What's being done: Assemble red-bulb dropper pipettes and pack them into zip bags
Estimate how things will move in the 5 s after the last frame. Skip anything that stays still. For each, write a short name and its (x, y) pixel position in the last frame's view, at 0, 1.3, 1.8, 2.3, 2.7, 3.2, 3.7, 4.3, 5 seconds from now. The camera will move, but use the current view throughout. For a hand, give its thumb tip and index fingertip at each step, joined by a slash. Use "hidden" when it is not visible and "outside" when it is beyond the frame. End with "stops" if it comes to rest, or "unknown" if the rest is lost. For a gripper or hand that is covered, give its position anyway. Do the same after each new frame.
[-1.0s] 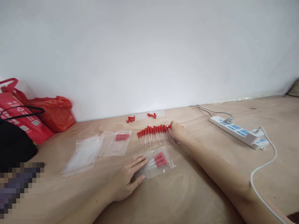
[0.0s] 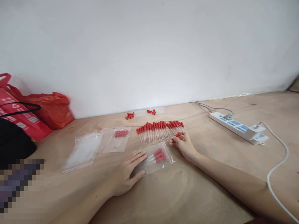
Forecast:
clear zip bag: (154, 158) (153, 159) (154, 158) (154, 158) (154, 158) (153, 158) (151, 159) (153, 159) (149, 162)
red-bulb dropper pipette: (174, 138) (155, 154) (154, 153) (154, 153) (154, 153) hidden hidden hidden hidden
red-bulb dropper pipette: hidden hidden (178, 129) (175, 123) (174, 135) (160, 146) (152, 152) hidden hidden
left hand: (143, 172)/(147, 156) (143, 171)/(148, 156) (144, 172)/(149, 158) (144, 172)/(149, 157) (143, 172)/(148, 157) (143, 172)/(147, 154) (143, 172)/(147, 154) (143, 172)/(148, 155) (152, 157)/(148, 146)
right hand: (172, 137)/(179, 134) (163, 143)/(164, 146) (175, 125)/(176, 127) (173, 121)/(175, 125) (175, 129)/(180, 126) (163, 142)/(167, 140) (158, 146)/(156, 148) (163, 155)/(166, 154) (158, 154)/(161, 147)

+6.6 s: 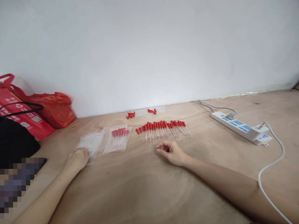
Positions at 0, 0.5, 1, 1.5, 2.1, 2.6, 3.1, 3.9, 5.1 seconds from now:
clear zip bag: (91, 147) (153, 161) (152, 159) (151, 159) (155, 157) stops
red-bulb dropper pipette: hidden hidden hidden hidden (182, 127) (179, 126) (164, 149) (152, 160) (152, 160)
red-bulb dropper pipette: hidden hidden hidden hidden hidden hidden hidden (185, 127) (163, 149)
left hand: (87, 147)/(86, 153) (143, 167)/(151, 156) (149, 174)/(155, 159) (145, 169)/(148, 153) (144, 170)/(147, 155) (144, 169)/(148, 155) (145, 170)/(147, 153) (144, 170)/(140, 167) (145, 170)/(146, 155)
right hand: (158, 152)/(157, 150) (166, 142)/(170, 148) (168, 160)/(170, 160) (169, 163)/(162, 163) (176, 122)/(177, 121) (177, 115)/(179, 118) (172, 138)/(175, 139) (179, 121)/(179, 120) (168, 145)/(170, 145)

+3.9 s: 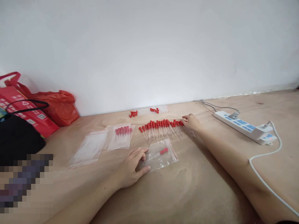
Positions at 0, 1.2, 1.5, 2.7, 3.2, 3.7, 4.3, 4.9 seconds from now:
red-bulb dropper pipette: (188, 126) (167, 147) (159, 152) stops
red-bulb dropper pipette: hidden hidden hidden (187, 126) (188, 123) (177, 138) (157, 151) (157, 152)
left hand: (148, 167)/(144, 164) (149, 167)/(150, 153) (149, 167)/(150, 153) (150, 168)/(151, 155) (150, 168)/(152, 155) (149, 167)/(151, 155) (149, 167)/(149, 158) (148, 167)/(149, 157)
right hand: (182, 120)/(182, 119) (171, 143)/(173, 143) (168, 156)/(168, 154) (181, 122)/(181, 122) (186, 113)/(188, 116) (183, 130)/(184, 131) (164, 147)/(163, 150) (185, 124)/(186, 120)

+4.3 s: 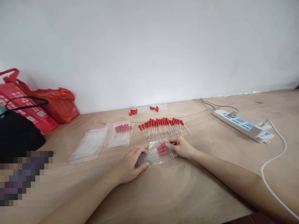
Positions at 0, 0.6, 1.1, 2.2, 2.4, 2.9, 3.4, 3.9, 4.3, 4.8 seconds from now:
red-bulb dropper pipette: (186, 128) (187, 126) (175, 133) (156, 148) (155, 147) (155, 147) (155, 147) (155, 147) hidden hidden
red-bulb dropper pipette: hidden hidden hidden hidden (180, 126) (185, 124) (187, 123) (173, 137) (161, 146) hidden
left hand: (148, 163)/(148, 155) (148, 164)/(149, 154) (148, 163)/(149, 152) (148, 164)/(151, 151) (147, 164)/(152, 153) (147, 164)/(152, 152) (147, 164)/(152, 152) (147, 163)/(151, 151) (147, 163)/(150, 146) (147, 163)/(150, 146)
right hand: (163, 144)/(162, 147) (184, 123)/(185, 119) (176, 131)/(179, 126) (165, 138)/(166, 141) (177, 124)/(177, 124) (180, 120)/(180, 122) (188, 118)/(188, 117) (179, 129)/(180, 130) (166, 144)/(167, 144) (165, 144)/(166, 148)

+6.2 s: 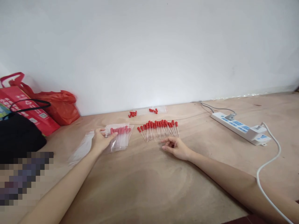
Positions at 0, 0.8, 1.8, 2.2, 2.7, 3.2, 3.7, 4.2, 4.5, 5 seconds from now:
clear zip bag: hidden hidden (158, 163) (159, 164) (159, 163) (154, 157) (155, 158) (157, 159) stops
red-bulb dropper pipette: hidden hidden (180, 129) (179, 139) (175, 144) (163, 149) (156, 160) stops
red-bulb dropper pipette: hidden hidden hidden hidden hidden hidden hidden (175, 127) (176, 127) (180, 141)
right hand: (162, 148)/(161, 144) (166, 141)/(165, 140) (177, 122)/(179, 124) (182, 127)/(183, 124) (180, 131)/(181, 131) (169, 150)/(170, 147) (164, 157)/(164, 158) (173, 121)/(174, 121) (174, 121)/(175, 123) (186, 128)/(186, 128)

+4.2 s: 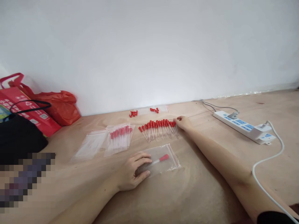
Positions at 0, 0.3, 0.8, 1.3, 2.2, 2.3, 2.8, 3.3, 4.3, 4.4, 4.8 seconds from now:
red-bulb dropper pipette: (177, 126) (178, 126) (183, 141) (168, 147) (161, 157) stops
red-bulb dropper pipette: hidden hidden hidden hidden (176, 129) (176, 128) (183, 130) (175, 141) (160, 155) stops
left hand: (148, 172)/(153, 163) (147, 175)/(154, 162) (148, 172)/(156, 160) (148, 172)/(154, 155) (148, 172)/(155, 159) (148, 172)/(155, 158) unknown
right hand: (174, 120)/(176, 121) (175, 120)/(177, 122) (189, 127)/(188, 128) (176, 141)/(177, 140) (176, 125)/(177, 125) (175, 123)/(176, 123) (181, 120)/(184, 124) (180, 134)/(183, 134) (173, 125)/(174, 125) (171, 124)/(173, 123) (176, 119)/(176, 122)

